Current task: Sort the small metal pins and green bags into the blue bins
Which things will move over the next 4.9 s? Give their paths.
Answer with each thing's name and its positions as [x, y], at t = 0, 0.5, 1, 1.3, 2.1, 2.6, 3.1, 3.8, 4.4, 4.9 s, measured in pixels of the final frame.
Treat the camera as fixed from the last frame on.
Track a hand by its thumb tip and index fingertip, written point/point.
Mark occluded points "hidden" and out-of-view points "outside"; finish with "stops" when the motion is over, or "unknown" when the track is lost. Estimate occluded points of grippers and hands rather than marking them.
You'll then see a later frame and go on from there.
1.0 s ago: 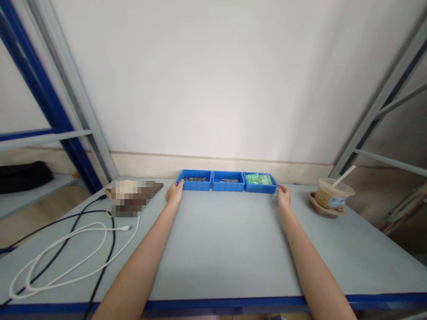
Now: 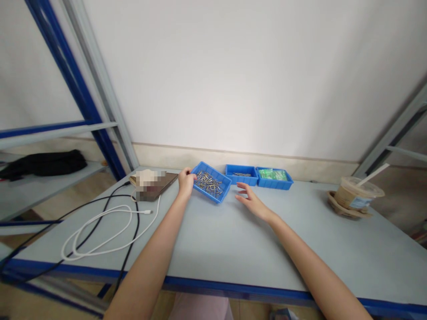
blue plastic bin: [210, 182] [226, 188] [230, 185] [233, 185] [234, 185] [234, 184] [234, 182] [237, 182] [240, 183] [207, 166]
bunch of brass-toned metal pins: [209, 184] [227, 197] [233, 193] [236, 193] [238, 193] [237, 193] [239, 204] [235, 214] stops
left hand: [194, 176]/[193, 176] [211, 178]/[207, 176] [217, 174]/[214, 167] [219, 174]/[220, 172] [219, 179]/[219, 173] [219, 179]/[219, 171] [220, 179]/[219, 170] [222, 182]/[220, 172] [222, 191]/[223, 177] [191, 168]/[198, 176]
right hand: [236, 195]/[236, 184] [238, 195]/[239, 185] [244, 191]/[243, 179] [248, 191]/[245, 178] [250, 192]/[247, 178] [247, 192]/[253, 174] [248, 190]/[250, 176] [250, 190]/[256, 176] [256, 189]/[257, 176] [256, 181]/[259, 171]

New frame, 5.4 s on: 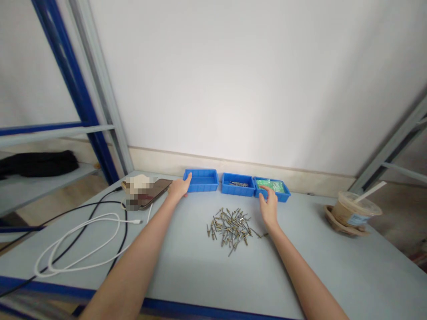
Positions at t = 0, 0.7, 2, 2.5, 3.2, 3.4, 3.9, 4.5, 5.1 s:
blue plastic bin: [201, 180] [202, 180] [202, 178] [202, 178] [202, 178] [202, 178] [202, 178] [194, 178] [188, 177]
blue plastic bin: [238, 184] [232, 183] [236, 192] [237, 192] [235, 173] [240, 174] [242, 179] [230, 188] [222, 183]
bunch of silver metal pins: [239, 184] [234, 184] [242, 207] [242, 212] stops
left hand: [191, 173]/[183, 184] [193, 176]/[186, 178] [226, 202]/[219, 185] [225, 201]/[218, 184] [222, 178]/[213, 173] [223, 174]/[216, 175] [217, 176]/[211, 173] [197, 184]/[196, 183] [195, 186]/[196, 177]
right hand: [261, 194]/[260, 186] [242, 188]/[239, 188] [248, 197]/[250, 183] [249, 198]/[253, 181] [244, 199]/[241, 196] [248, 195]/[251, 181] [251, 193]/[248, 189] [245, 195]/[241, 191] [238, 192]/[239, 188]

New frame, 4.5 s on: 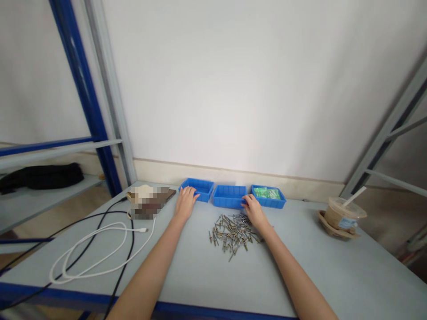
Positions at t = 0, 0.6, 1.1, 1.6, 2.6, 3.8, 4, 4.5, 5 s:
blue plastic bin: [197, 188] [192, 188] [193, 188] [192, 188] [192, 188] [190, 188] [189, 187] stops
blue plastic bin: [230, 196] [222, 192] [224, 192] [222, 192] [222, 192] [222, 191] [221, 191] [224, 193] [224, 193]
blue plastic bin: [269, 197] [269, 197] [269, 197] [267, 197] [257, 192] [264, 198] [259, 201] [253, 196] [207, 202]
bunch of small green bags: [268, 193] [268, 193] [268, 193] [266, 193] [256, 189] [264, 195] [260, 198] [253, 194] [208, 202]
left hand: [199, 195]/[197, 193] [197, 196]/[197, 188] [200, 196]/[198, 185] [202, 194]/[199, 182] [221, 196]/[219, 193] [210, 188]/[203, 190] [209, 189]/[204, 187] [218, 179]/[217, 178] [191, 194]/[188, 191]
right hand: [244, 204]/[240, 200] [238, 201]/[239, 197] [238, 202]/[238, 192] [277, 192]/[283, 192] [270, 199]/[267, 197] [277, 206]/[276, 201] [273, 208]/[270, 205] [265, 204]/[263, 203] [222, 209]/[221, 200]

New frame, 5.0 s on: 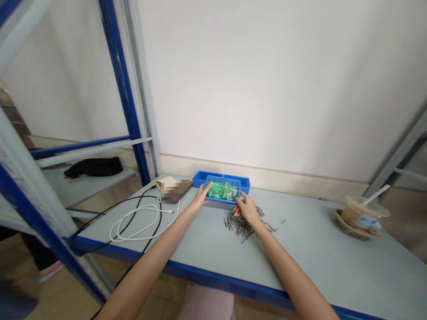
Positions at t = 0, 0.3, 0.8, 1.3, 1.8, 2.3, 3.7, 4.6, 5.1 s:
blue plastic bin: [223, 190] [215, 192] [219, 192] [225, 191] [217, 189] [220, 183] [265, 188] stops
bunch of small green bags: [223, 190] [214, 193] [220, 202] [221, 223] [219, 223] stops
left hand: [208, 183]/[206, 180] [199, 186]/[191, 178] [210, 197]/[205, 184] [219, 203]/[214, 187] [212, 200]/[206, 188] [205, 184]/[194, 175] [221, 182]/[222, 179] [232, 186]/[235, 190] [228, 189]/[229, 194]
right hand: [236, 197]/[235, 190] [227, 208]/[227, 196] [227, 212]/[231, 194] [231, 216]/[225, 199] [237, 215]/[223, 204] [246, 193]/[245, 182] [279, 187]/[276, 191] [263, 205]/[262, 200] [262, 211]/[264, 211]

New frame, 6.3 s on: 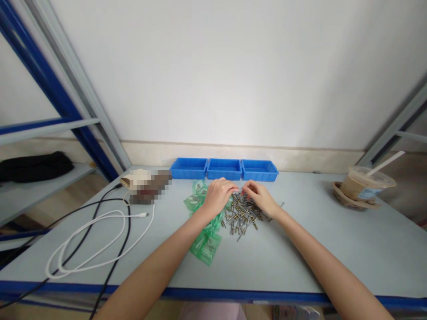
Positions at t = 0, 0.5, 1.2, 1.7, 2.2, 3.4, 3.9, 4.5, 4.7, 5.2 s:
left hand: [239, 189]/[238, 190] [239, 191]/[239, 192] [238, 189]/[237, 191] [239, 189]/[237, 192] [239, 188]/[237, 194] [230, 178]/[232, 189] [240, 193]/[241, 188] [236, 193]/[236, 195] [238, 194]/[238, 194] [240, 192]/[237, 194]
right hand: [243, 187]/[243, 189] [244, 188]/[241, 192] [242, 188]/[241, 192] [243, 191]/[240, 191] [242, 191]/[239, 190] [272, 186]/[268, 183] [258, 191]/[259, 193] [240, 193]/[243, 194] stops

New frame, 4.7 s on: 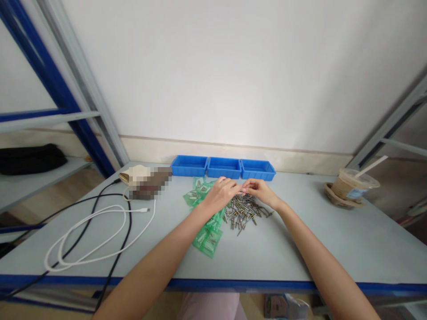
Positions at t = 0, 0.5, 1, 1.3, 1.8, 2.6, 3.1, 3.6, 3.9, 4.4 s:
left hand: [239, 192]/[238, 192] [241, 189]/[237, 192] [242, 189]/[239, 191] [241, 188]/[238, 191] [243, 189]/[239, 191] [242, 186]/[237, 196] [228, 175]/[229, 186] [240, 190]/[237, 187] [242, 192]/[238, 192] [241, 186]/[239, 189]
right hand: [241, 190]/[243, 191] [242, 189]/[241, 190] [242, 190]/[240, 190] [243, 189]/[239, 188] [244, 188]/[240, 187] [243, 189]/[241, 189] [250, 175]/[251, 173] [242, 190]/[242, 191] [241, 189]/[241, 192] [244, 188]/[239, 186]

